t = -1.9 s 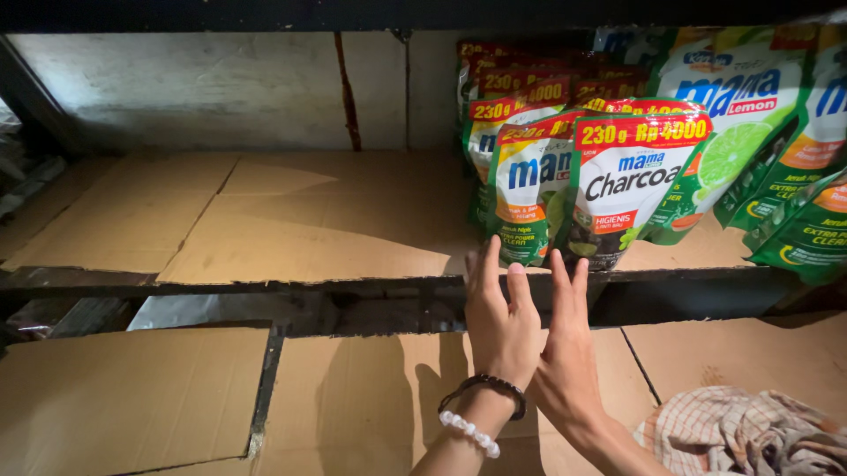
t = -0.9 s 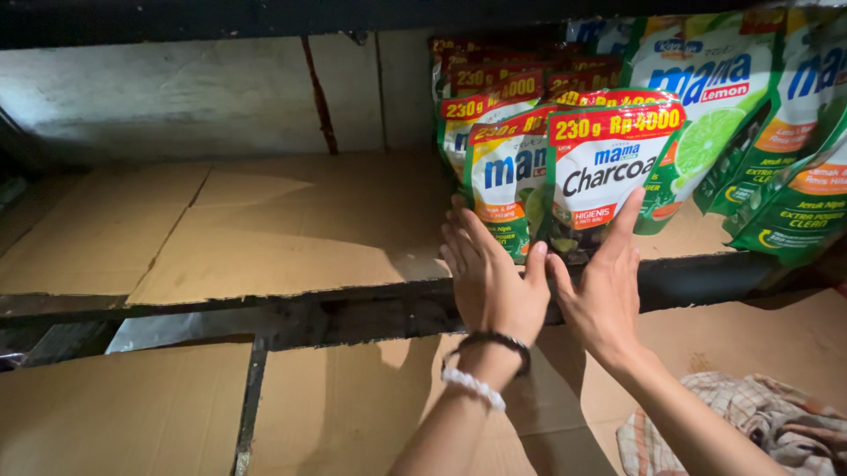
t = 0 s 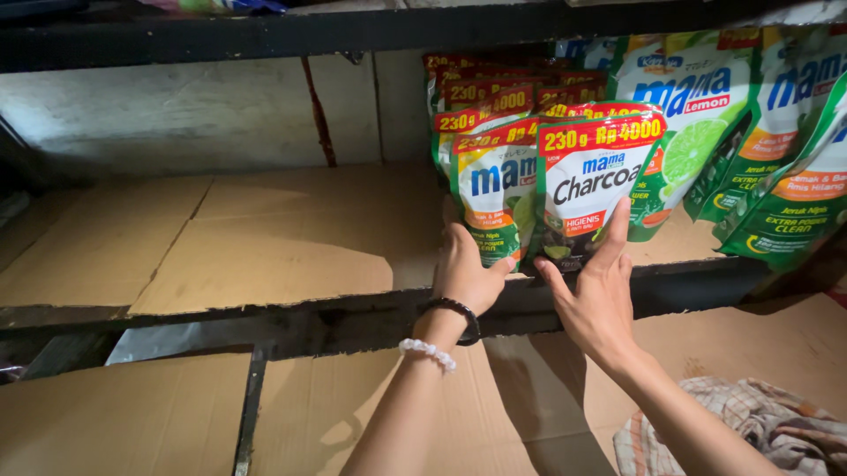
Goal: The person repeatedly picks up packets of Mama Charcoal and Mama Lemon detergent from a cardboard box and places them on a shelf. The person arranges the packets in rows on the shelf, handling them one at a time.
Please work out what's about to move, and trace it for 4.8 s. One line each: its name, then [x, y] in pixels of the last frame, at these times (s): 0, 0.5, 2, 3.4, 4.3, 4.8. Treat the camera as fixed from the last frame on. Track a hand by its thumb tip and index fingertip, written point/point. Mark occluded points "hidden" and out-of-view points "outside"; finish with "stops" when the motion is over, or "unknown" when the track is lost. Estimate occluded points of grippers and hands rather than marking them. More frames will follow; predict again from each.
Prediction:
left hand: [515, 257]/[455, 210] [513, 259]/[459, 218] [440, 197]/[448, 191] [425, 189]/[434, 192] [438, 191]/[451, 190] [423, 181]/[434, 185]
right hand: [544, 266]/[633, 204] [543, 265]/[632, 204] [538, 270]/[623, 214] [523, 264]/[605, 207] [531, 265]/[602, 211] [530, 268]/[596, 215]

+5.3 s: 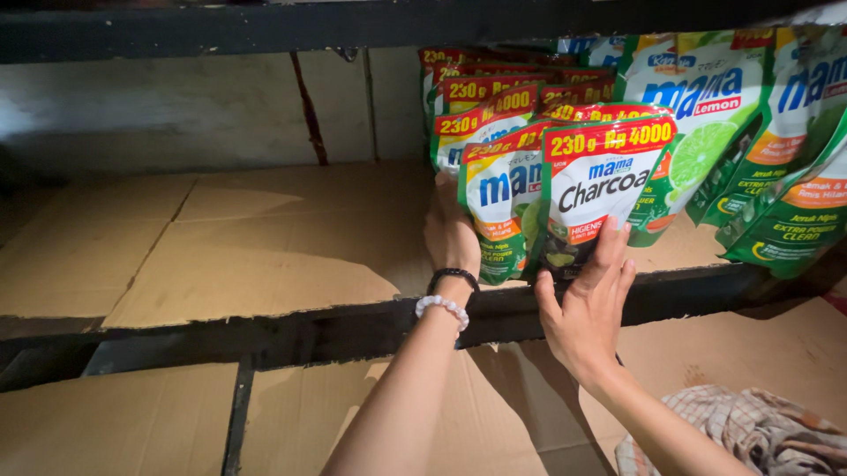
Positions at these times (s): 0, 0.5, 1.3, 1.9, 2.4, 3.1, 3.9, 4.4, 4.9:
left hand: [440, 177]/[463, 180] [430, 181]/[459, 180] [449, 207]/[439, 187] [451, 211]/[432, 190] [482, 267]/[440, 235] [500, 329]/[461, 279] [496, 328]/[462, 278] [497, 336]/[462, 277] [499, 363]/[468, 282]
right hand: [542, 273]/[617, 220] [543, 273]/[617, 220] [538, 272]/[609, 219] [536, 269]/[606, 216] [534, 302]/[600, 242] [512, 357]/[546, 284] [518, 353]/[545, 284] [516, 356]/[543, 284] [504, 361]/[542, 287]

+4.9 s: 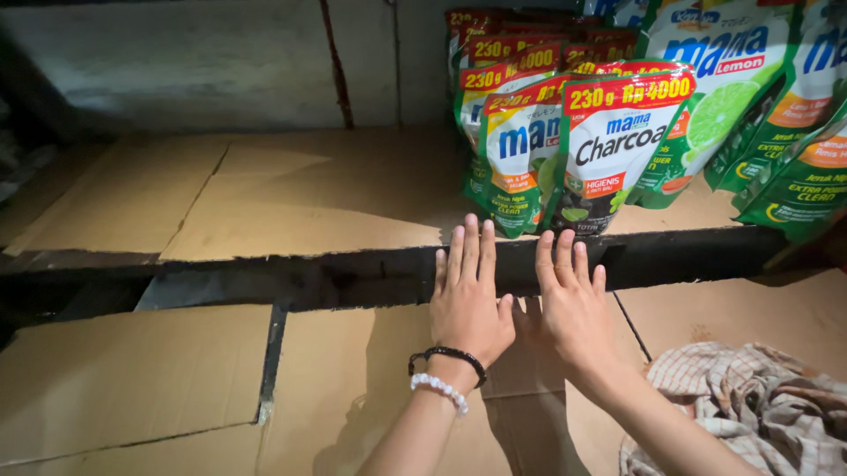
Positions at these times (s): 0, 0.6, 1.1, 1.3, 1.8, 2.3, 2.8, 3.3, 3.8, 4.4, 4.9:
left hand: [509, 299]/[483, 222] [504, 309]/[484, 226] [502, 314]/[486, 230] [504, 315]/[486, 231] [508, 317]/[485, 233] [511, 320]/[485, 235] [511, 318]/[485, 231] [515, 325]/[486, 231] [516, 332]/[484, 237] [509, 330]/[479, 248] [508, 333]/[480, 249]
right hand: [513, 301]/[551, 233] [513, 309]/[553, 233] [512, 318]/[552, 236] [516, 325]/[550, 237] [515, 330]/[546, 237] [517, 331]/[547, 240] [519, 330]/[546, 236] [524, 337]/[547, 235] [517, 341]/[543, 237] stops

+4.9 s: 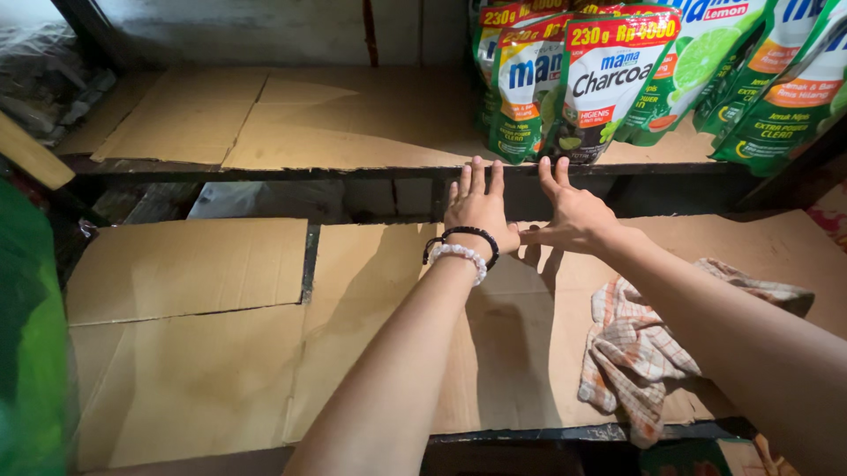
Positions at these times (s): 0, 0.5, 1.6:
left hand: [513, 229]/[494, 159] [512, 230]/[493, 160] [376, 380]/[378, 386]
right hand: [519, 240]/[545, 155] [517, 244]/[543, 156] [387, 408]/[372, 363]

